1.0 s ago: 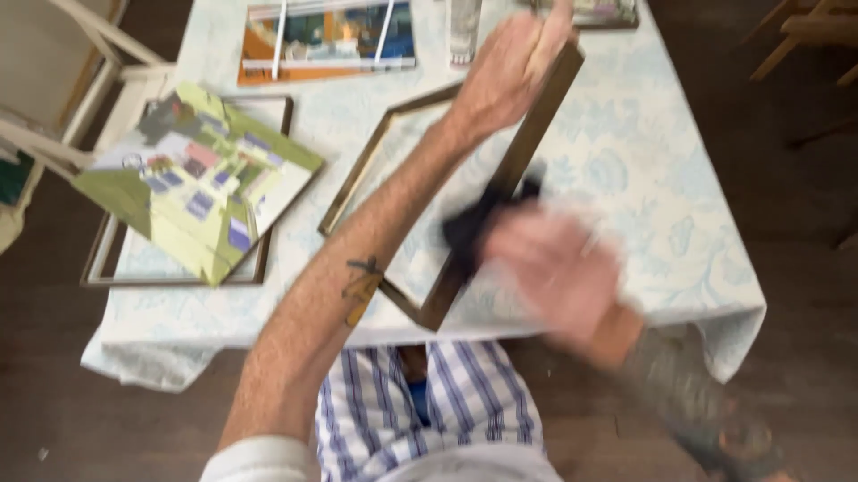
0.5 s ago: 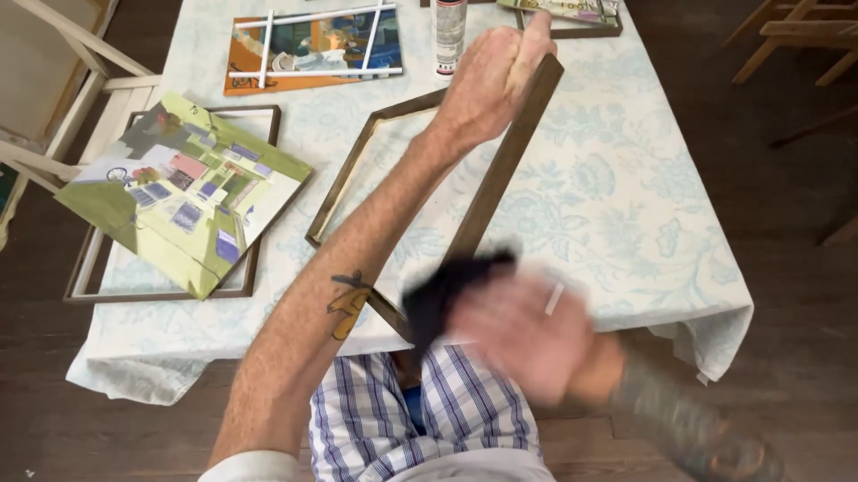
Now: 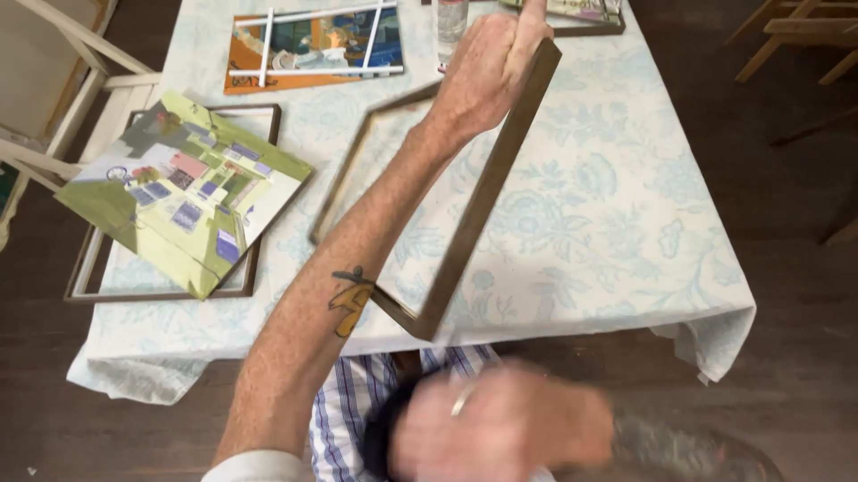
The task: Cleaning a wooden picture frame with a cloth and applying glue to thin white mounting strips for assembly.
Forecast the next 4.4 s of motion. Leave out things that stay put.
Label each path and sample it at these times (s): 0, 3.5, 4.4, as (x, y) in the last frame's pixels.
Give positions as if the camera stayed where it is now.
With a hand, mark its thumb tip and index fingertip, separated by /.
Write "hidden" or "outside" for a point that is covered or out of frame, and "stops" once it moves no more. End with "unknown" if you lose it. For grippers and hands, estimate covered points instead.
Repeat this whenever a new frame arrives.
empty dark wooden picture frame: (429, 185) (429, 221) (429, 221)
black cloth: (386, 426) (554, 300) (554, 307)
left hand: (543, 14)/(521, 62) (504, 316)/(507, 321) (527, 299)/(533, 292)
right hand: (466, 398)/(427, 421) (573, 272)/(567, 266) (564, 281)/(562, 277)

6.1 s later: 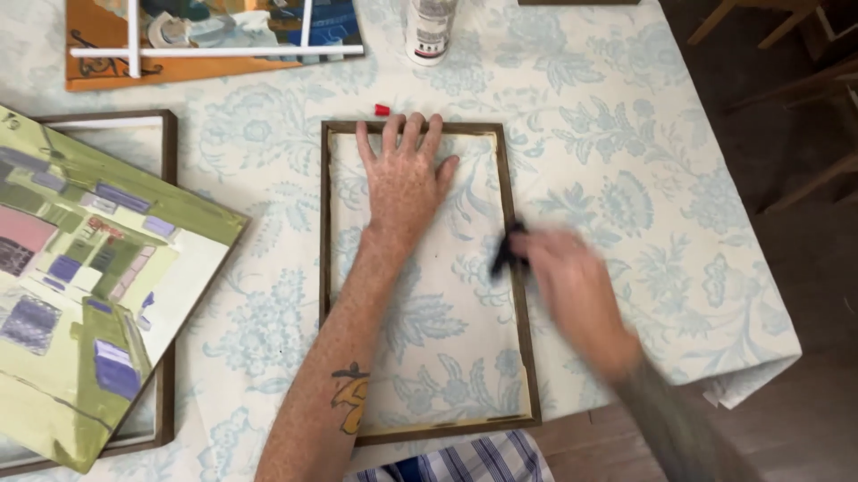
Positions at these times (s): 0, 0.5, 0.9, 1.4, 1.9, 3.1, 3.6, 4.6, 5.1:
black cloth: (508, 250) (514, 316) (490, 151) (508, 256) (528, 401) (530, 422) (527, 353) (521, 334) (522, 334)
right hand: (513, 253)/(495, 252) (538, 347)/(518, 321) (494, 145)/(488, 140) (514, 261)/(498, 270) (546, 435)/(523, 423) (529, 427)/(532, 403) (529, 355)/(518, 339) (518, 326)/(516, 320) (525, 338)/(510, 323)

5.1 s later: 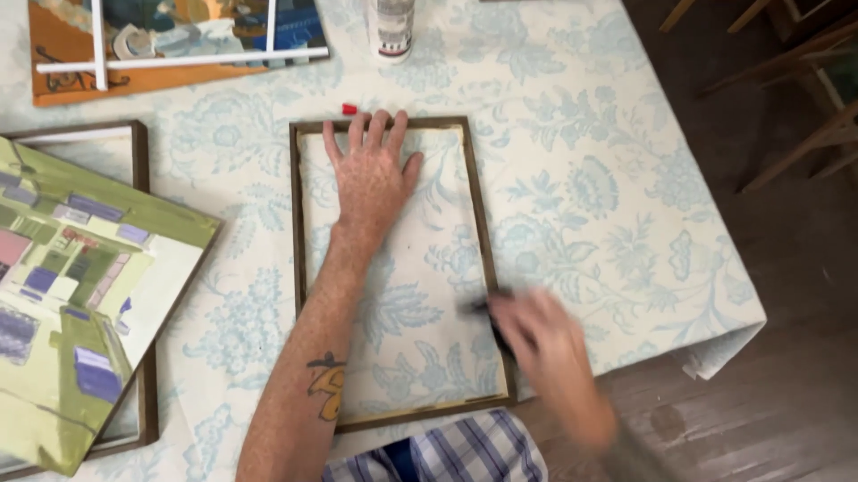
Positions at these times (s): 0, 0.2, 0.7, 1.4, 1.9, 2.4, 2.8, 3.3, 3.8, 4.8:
empty dark wooden picture frame: (395, 269) (395, 269) (395, 269) (395, 269) (395, 269) (395, 269) (395, 312) (375, 387) (364, 398) (355, 407)
black cloth: (493, 316) (505, 356) (483, 228) (482, 245) (464, 142) (588, 446) (583, 402) outside outside outside
left hand: (417, 157)/(401, 115) (424, 156)/(402, 116) (422, 159)/(405, 120) (417, 157)/(403, 118) (418, 157)/(404, 117) (476, 242)/(445, 183) (497, 445)/(494, 412) outside outside outside
right hand: (496, 320)/(482, 306) (512, 360)/(508, 341) (483, 227)/(486, 217) (472, 249)/(476, 243) (467, 138)/(470, 127) (588, 435)/(591, 414) (597, 403)/(598, 381) outside outside outside

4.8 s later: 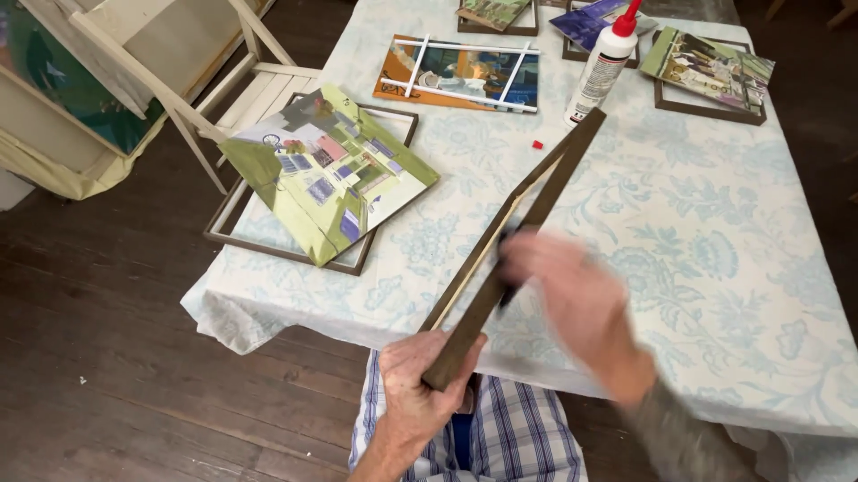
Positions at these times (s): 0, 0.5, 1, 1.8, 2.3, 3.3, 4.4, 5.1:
empty dark wooden picture frame: (503, 252) (498, 240) (476, 235) (464, 244) (465, 245) (496, 243) (499, 286) (486, 314)
black cloth: (509, 261) (550, 141) (527, 162) (494, 174) (442, 275) (484, 285) (603, 217) (576, 283)
left hand: (485, 344)/(471, 359) (472, 330)/(467, 325) (442, 316)/(425, 319) (422, 327)/(414, 327) (422, 325)/(414, 314) (465, 351)/(456, 358) (444, 411)/(442, 396) (440, 436)/(428, 422)
right hand: (525, 265)/(509, 257) (574, 156)/(547, 148) (565, 160)/(526, 157) (512, 188)/(492, 182) (440, 293)/(434, 282) (486, 332)/(480, 309) (611, 244)/(591, 219) (609, 275)/(611, 250)

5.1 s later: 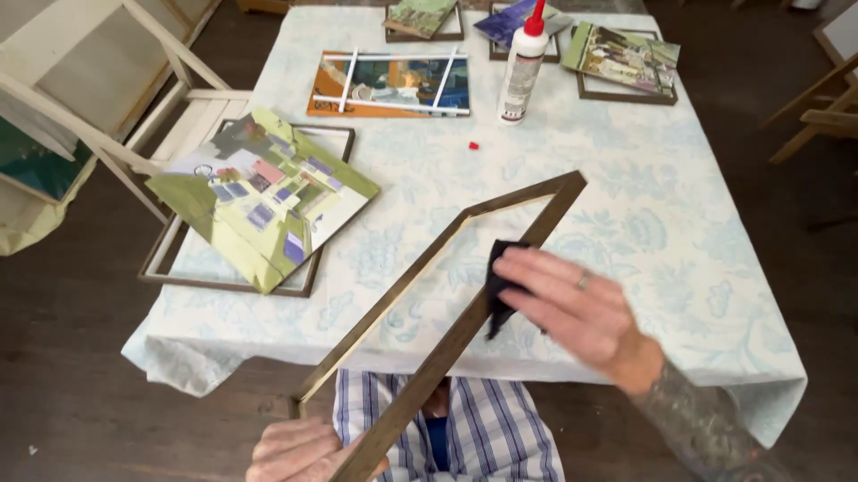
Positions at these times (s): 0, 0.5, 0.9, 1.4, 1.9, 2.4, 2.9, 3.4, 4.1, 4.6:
empty dark wooden picture frame: (432, 321) (433, 321) (421, 315) (415, 283) (427, 275) (415, 256) (421, 255) (431, 246) stops
black cloth: (503, 281) (621, 179) (546, 245) (378, 477) (491, 296) (419, 332) (427, 341) (434, 325) (465, 292) (455, 301)
left hand: (387, 452)/(374, 440) (360, 448)/(354, 456) (375, 427)/(354, 421) (379, 390)/(390, 354) (418, 376)/(398, 381) (409, 361)/(408, 342) (412, 356)/(415, 331) (418, 341)/(415, 339) (420, 347)/(420, 322) (422, 349)/(420, 348)
right hand: (531, 269)/(529, 246) (625, 189)/(621, 161) (550, 237)/(549, 181) (391, 480)/(345, 433) (520, 297)/(508, 293) (437, 384)/(414, 343) (455, 358)/(432, 333) (458, 331)/(439, 320) (513, 334)/(452, 292) (472, 343)/(443, 315)

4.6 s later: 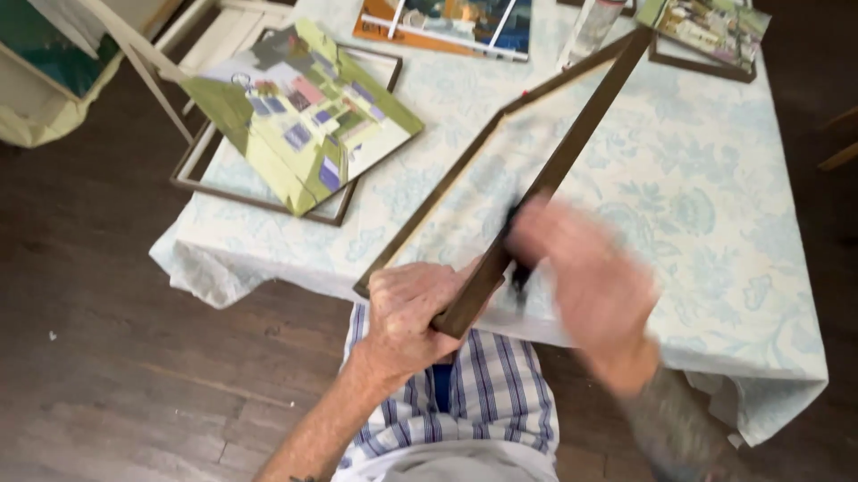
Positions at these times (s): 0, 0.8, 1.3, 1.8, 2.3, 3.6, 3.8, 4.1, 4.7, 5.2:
empty dark wooden picture frame: (503, 187) (498, 177) (482, 178) (481, 184) (475, 182) (484, 259) (530, 264) (565, 234) (507, 216) (499, 207)
black cloth: (517, 244) (521, 223) (512, 212) (516, 212) (353, 451) (749, 264) (758, 308) (719, 348) (630, 326) (662, 253)
left hand: (478, 287)/(474, 286) (475, 276)/(451, 294) (467, 262)/(448, 287) (470, 274)/(471, 252) (469, 266)/(460, 234) (405, 345)/(404, 329) (477, 366)/(478, 324) (474, 282)/(466, 272) (546, 163)/(559, 152) (554, 159)/(552, 153)
right hand: (529, 289)/(503, 257) (506, 269)/(497, 229) (513, 247)/(499, 214) (518, 244)/(499, 214) (402, 471)/(379, 452) (751, 233)/(721, 195) (785, 254)/(720, 241) (716, 306)/(723, 284) (624, 297)/(637, 280) (658, 241)/(660, 228)

